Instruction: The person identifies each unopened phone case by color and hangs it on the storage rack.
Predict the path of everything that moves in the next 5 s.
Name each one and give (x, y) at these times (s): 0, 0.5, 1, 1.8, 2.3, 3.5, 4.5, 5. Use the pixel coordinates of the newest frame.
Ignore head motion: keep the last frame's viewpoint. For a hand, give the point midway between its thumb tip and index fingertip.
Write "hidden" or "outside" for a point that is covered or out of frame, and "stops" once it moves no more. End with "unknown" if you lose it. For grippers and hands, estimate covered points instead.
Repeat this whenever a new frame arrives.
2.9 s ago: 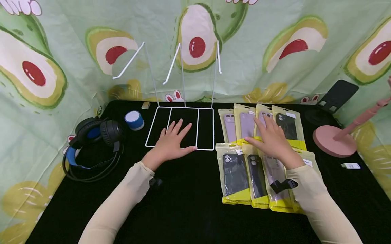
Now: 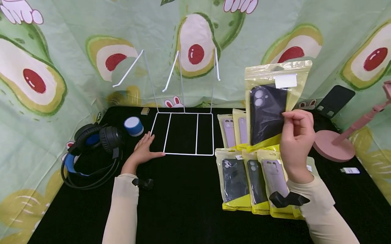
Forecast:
black phone case in yellow pouch: (271, 108) (192, 126) (177, 118) (186, 88) (177, 83) stops
purple phone case in yellow pouch: (266, 130) (266, 130) (266, 130) (266, 130) (266, 130) (266, 130) (266, 129) (269, 117)
right hand: (283, 116) (215, 127) (197, 118) (199, 94) (215, 106) unknown

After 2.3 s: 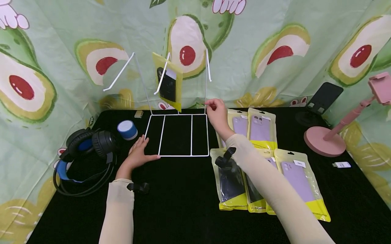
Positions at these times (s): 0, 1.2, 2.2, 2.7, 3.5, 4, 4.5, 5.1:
purple phone case in yellow pouch: (261, 129) (261, 129) (258, 128) (260, 116) (218, 112) (213, 116) (210, 95) (208, 84)

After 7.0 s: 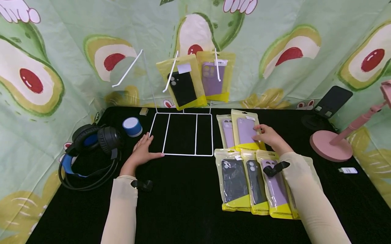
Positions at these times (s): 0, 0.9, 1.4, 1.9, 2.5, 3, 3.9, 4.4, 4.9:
purple phone case in yellow pouch: (247, 131) (259, 121) (260, 110) (231, 118) (223, 110) (226, 109) (219, 89) (212, 83) (212, 83)
right hand: (253, 132) (269, 124) (274, 117) (252, 126) (242, 113) (244, 112) (235, 96) (247, 108) (253, 128)

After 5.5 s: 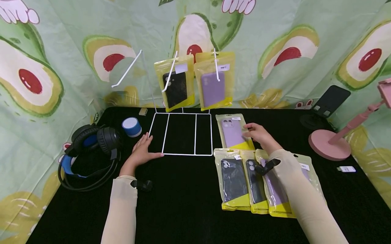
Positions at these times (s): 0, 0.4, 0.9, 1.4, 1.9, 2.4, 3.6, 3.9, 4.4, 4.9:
purple phone case in yellow pouch: (234, 133) (234, 133) (245, 122) (259, 112) (232, 120) (221, 115) (212, 86) stops
purple phone case in yellow pouch: (307, 177) (307, 177) (307, 177) (307, 177) (307, 177) (307, 177) (307, 177) (307, 177) (307, 177) (302, 186)
right hand: (243, 130) (244, 132) (257, 122) (276, 116) (259, 123) (243, 120) (243, 115) (259, 129) (286, 151) (306, 173)

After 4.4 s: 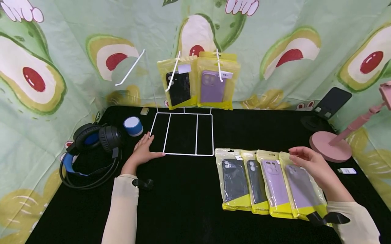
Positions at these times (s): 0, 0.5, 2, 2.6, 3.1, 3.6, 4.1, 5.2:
purple phone case in yellow pouch: (302, 186) (303, 187) (270, 148) (230, 122) (224, 115) (220, 103) (217, 94) (217, 94)
right hand: (287, 152) (307, 174) (283, 139) (249, 115) (240, 108) (233, 97) (234, 102) (272, 148)

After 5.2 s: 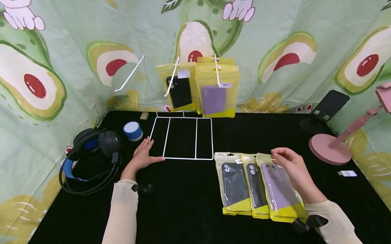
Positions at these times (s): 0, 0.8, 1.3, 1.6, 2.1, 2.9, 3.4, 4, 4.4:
purple phone case in yellow pouch: (279, 187) (276, 187) (277, 186) (275, 180) (251, 151) (225, 121) (221, 111) (216, 105) (216, 105)
right hand: (271, 151) (282, 174) (285, 172) (283, 162) (266, 137) (242, 110) (236, 104) (238, 108) (251, 126)

